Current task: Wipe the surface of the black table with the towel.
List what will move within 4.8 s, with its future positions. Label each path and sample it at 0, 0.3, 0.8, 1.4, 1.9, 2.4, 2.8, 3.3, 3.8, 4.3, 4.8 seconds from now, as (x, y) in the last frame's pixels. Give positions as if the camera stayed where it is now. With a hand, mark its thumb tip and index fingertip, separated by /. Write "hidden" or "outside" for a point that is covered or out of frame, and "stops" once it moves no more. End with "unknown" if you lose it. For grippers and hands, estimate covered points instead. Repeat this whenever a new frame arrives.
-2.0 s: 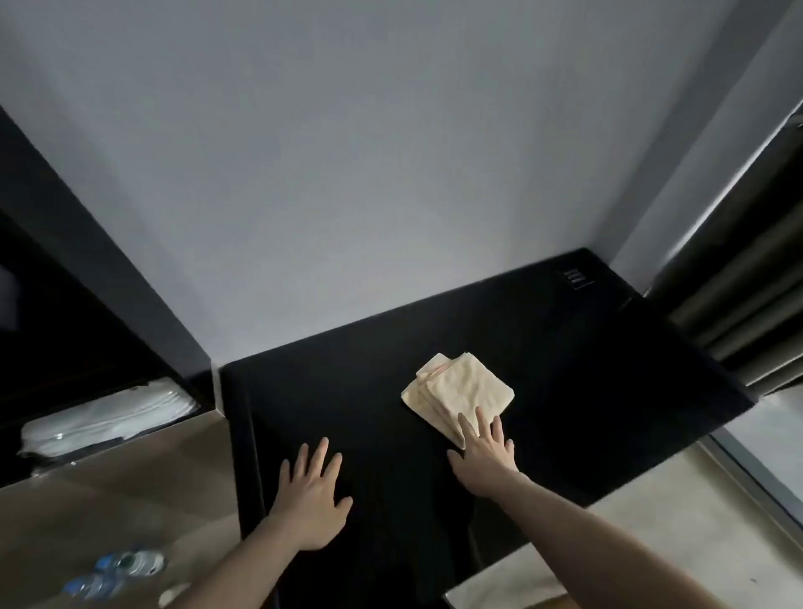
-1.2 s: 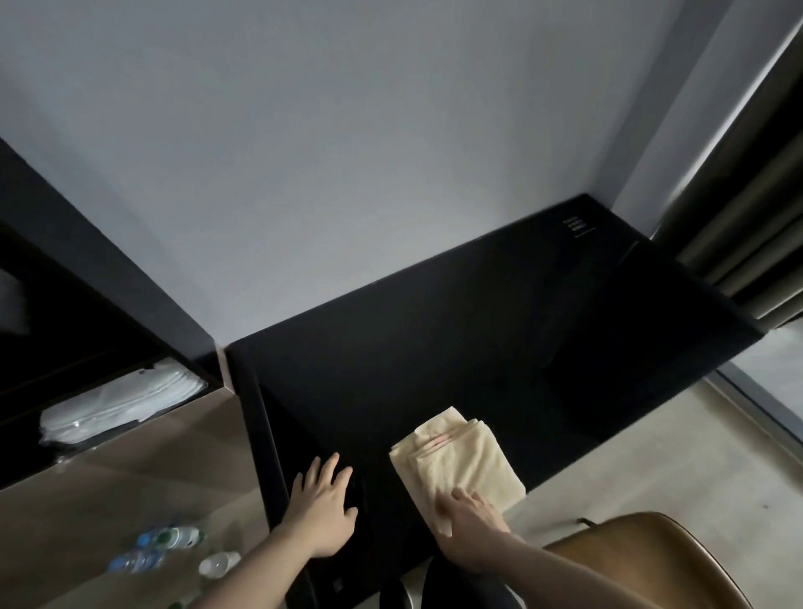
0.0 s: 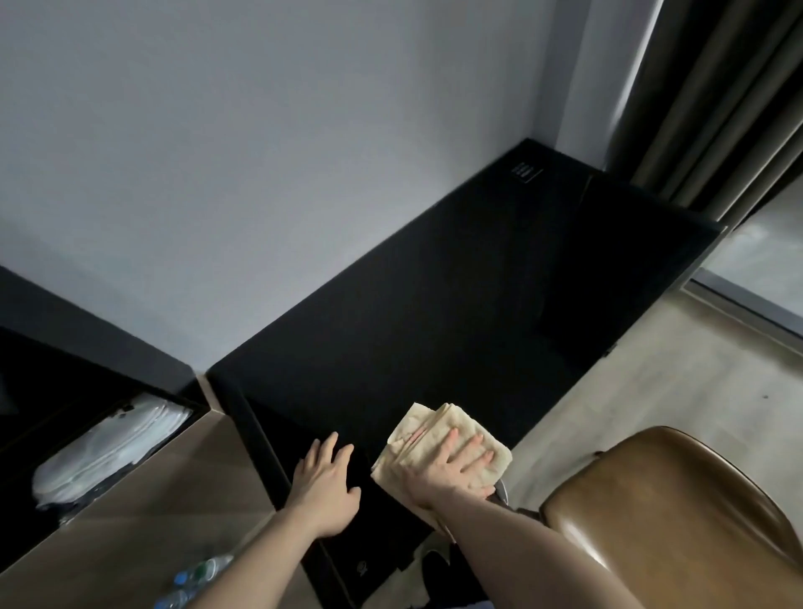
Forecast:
folded cream towel: (440, 462) (484, 416) (540, 351) (548, 348) (618, 261) (650, 213) (640, 232) (636, 251) (647, 197) (628, 231) (570, 325)
left hand: (357, 478)/(348, 436) (397, 432)/(390, 396) (438, 373)/(428, 344) (451, 372)/(440, 340) (497, 308)/(483, 276) (520, 285)/(516, 249) (498, 309)/(494, 281) (485, 302)/(483, 274) (503, 295)/(480, 258) (486, 330)/(475, 290) (418, 425)/(408, 371)
right hand: (403, 456)/(455, 431) (448, 406)/(499, 388) (505, 345)/(556, 334) (516, 344)/(554, 336) (581, 260)/(626, 255) (617, 220)/(653, 205) (607, 260)/(634, 247) (588, 270)/(633, 259) (603, 219)/(643, 205) (604, 261)/(622, 240) (533, 348)/(563, 329)

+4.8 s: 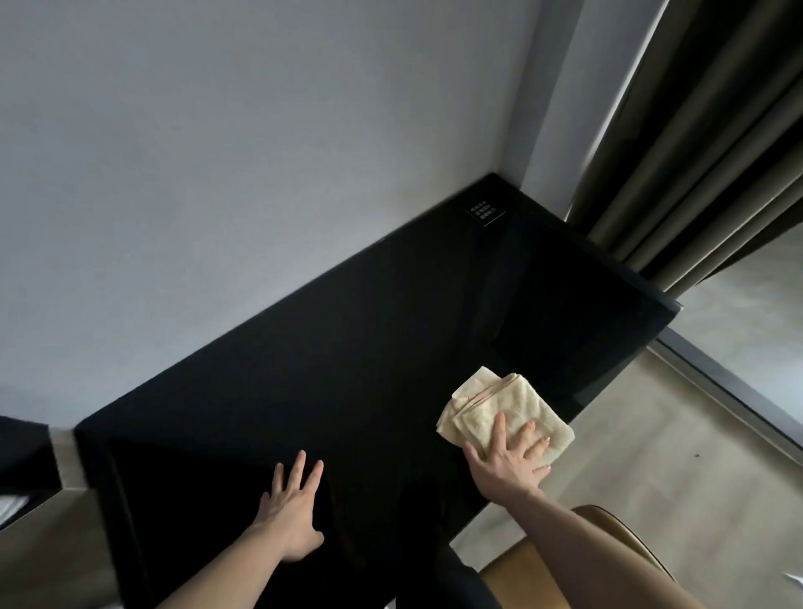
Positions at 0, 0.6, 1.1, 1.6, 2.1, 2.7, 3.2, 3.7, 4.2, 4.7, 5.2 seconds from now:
folded cream towel: (504, 422) (509, 395) (418, 483) outside (303, 608) (397, 526) (396, 539) (433, 494) (527, 403) (601, 333) (618, 315)
left hand: (316, 533)/(317, 456) (299, 532)/(295, 459) outside/(206, 530) outside/(141, 603) outside/(177, 561) (240, 586)/(251, 512) outside/(232, 546) (284, 535)/(286, 473) (404, 408)/(397, 369) (422, 379)/(411, 347) (416, 394)/(406, 363)
right hand: (461, 442)/(499, 416) (462, 403)/(506, 383) (369, 519)/(405, 479) outside (244, 576)/(338, 591) (348, 501)/(438, 513) (347, 539)/(423, 509) (396, 473)/(479, 482) (508, 377)/(563, 387) (579, 315)/(626, 321) (597, 310)/(629, 305)

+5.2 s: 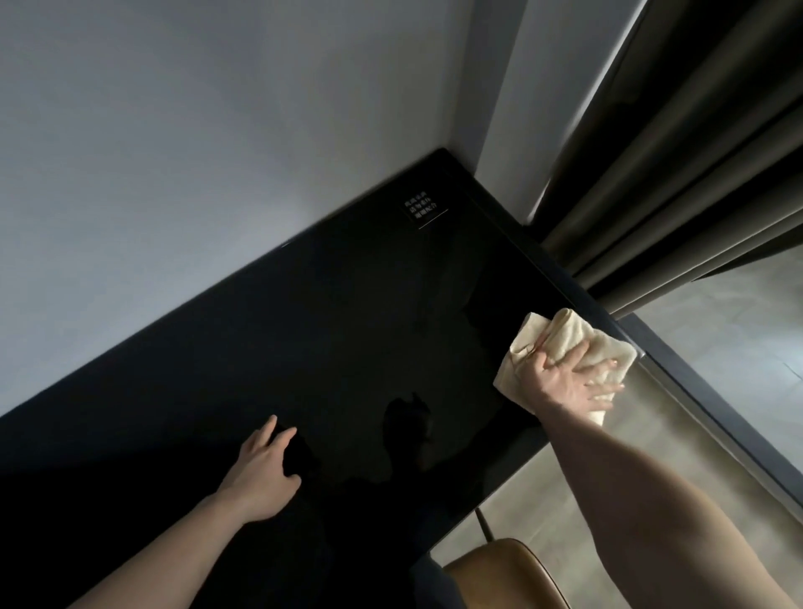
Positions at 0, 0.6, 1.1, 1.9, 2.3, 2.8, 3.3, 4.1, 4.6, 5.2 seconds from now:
folded cream towel: (565, 364) (391, 473) outside outside outside outside outside (238, 529) (231, 522) (297, 466)
left hand: (296, 473)/(295, 423) (201, 580)/(207, 508) outside outside outside outside outside (284, 510)/(247, 476) (276, 503)/(242, 469) (344, 448)/(310, 420)
right hand: (539, 358)/(581, 350) (354, 473)/(388, 432) outside outside/(255, 537) (270, 601)/(253, 529) (290, 578)/(315, 515) (307, 575)/(333, 514) (422, 461)/(427, 413) (415, 459)/(423, 405) (482, 387)/(475, 342)

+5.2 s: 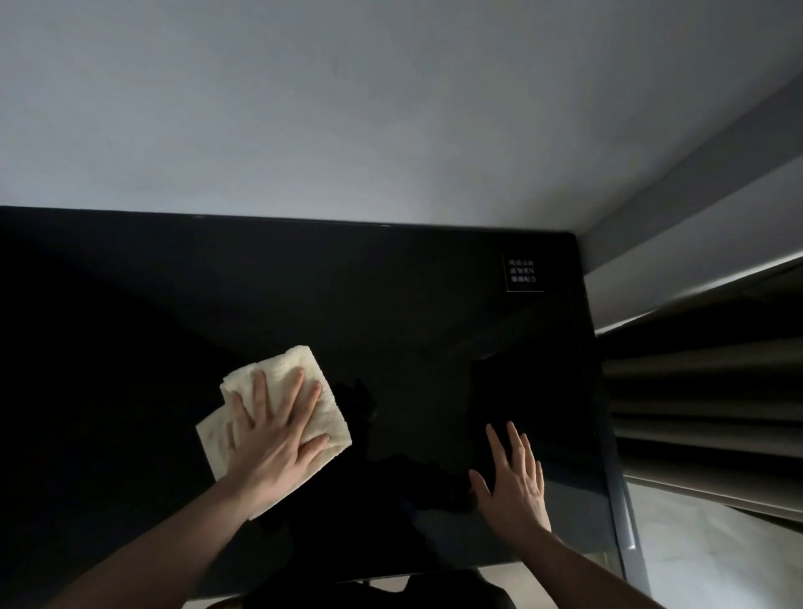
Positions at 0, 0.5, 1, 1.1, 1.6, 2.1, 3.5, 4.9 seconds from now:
folded cream towel: (274, 424) (445, 399) (535, 394) (541, 398) (541, 402) (564, 412) (368, 451) (40, 473)
left hand: (323, 439)/(309, 391) (496, 420)/(480, 375) (586, 415)/(574, 372) (594, 414)/(579, 369) (399, 450)/(375, 391) (325, 467)/(294, 389) (117, 487)/(114, 395) outside
right hand: (473, 470)/(493, 426) (578, 457)/(592, 413) (598, 477)/(622, 437) (598, 473)/(619, 429) (491, 409)/(532, 363) (528, 430)/(557, 378) (306, 454)/(359, 411) outside/(2, 430)

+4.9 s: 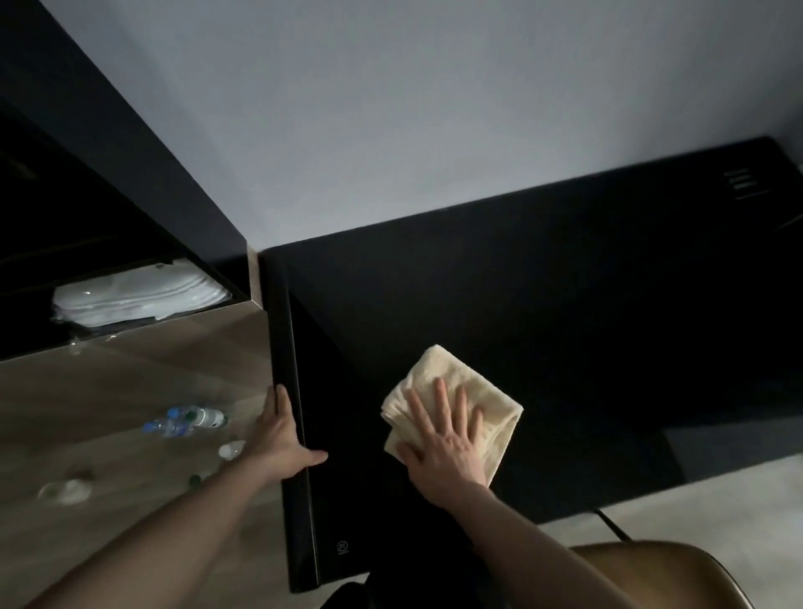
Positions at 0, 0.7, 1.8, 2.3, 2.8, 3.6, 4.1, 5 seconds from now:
folded cream towel: (452, 417) (428, 372) (417, 412) (375, 436) (370, 429) (333, 391) (339, 385) (545, 331)
left hand: (330, 454)/(274, 381) (351, 458)/(280, 377) (296, 455)/(275, 389) (344, 449)/(345, 400) (424, 446)/(373, 382) (369, 387)/(328, 347) (375, 372)/(340, 353) (584, 329)/(537, 300)
right hand: (401, 447)/(412, 389) (380, 372)/(411, 339) (370, 428)/(393, 383) (429, 471)/(444, 411) (516, 466)/(519, 404) (514, 454)/(529, 397) (549, 427)/(560, 376) (710, 387)/(709, 334)

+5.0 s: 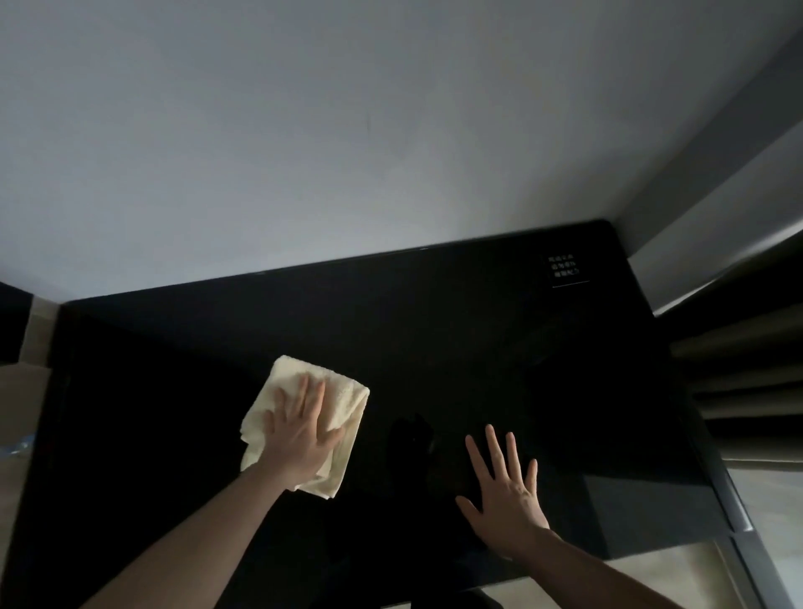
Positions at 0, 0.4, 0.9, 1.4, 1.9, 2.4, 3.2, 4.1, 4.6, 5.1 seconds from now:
folded cream towel: (302, 423) (299, 421) (339, 416) (473, 384) (594, 365) (600, 368) (648, 343) (688, 491) (658, 430) (593, 373)
left hand: (340, 424)/(313, 385) (348, 439)/(301, 388) (395, 404)/(331, 388) (522, 381)/(464, 360) (654, 391)/(601, 339) (536, 456)/(486, 386) (541, 465)/(497, 369) (491, 489)/(480, 392) (469, 500)/(466, 399) (461, 491)/(467, 396)
right hand: (457, 496)/(474, 436) (458, 496)/(470, 433) (555, 457)/(559, 400) (662, 440)/(661, 383) (701, 467)/(708, 398) (576, 406)/(580, 334) (614, 359)/(624, 314) (626, 505)/(668, 465) (593, 417)/(614, 405) (546, 392)/(564, 347)

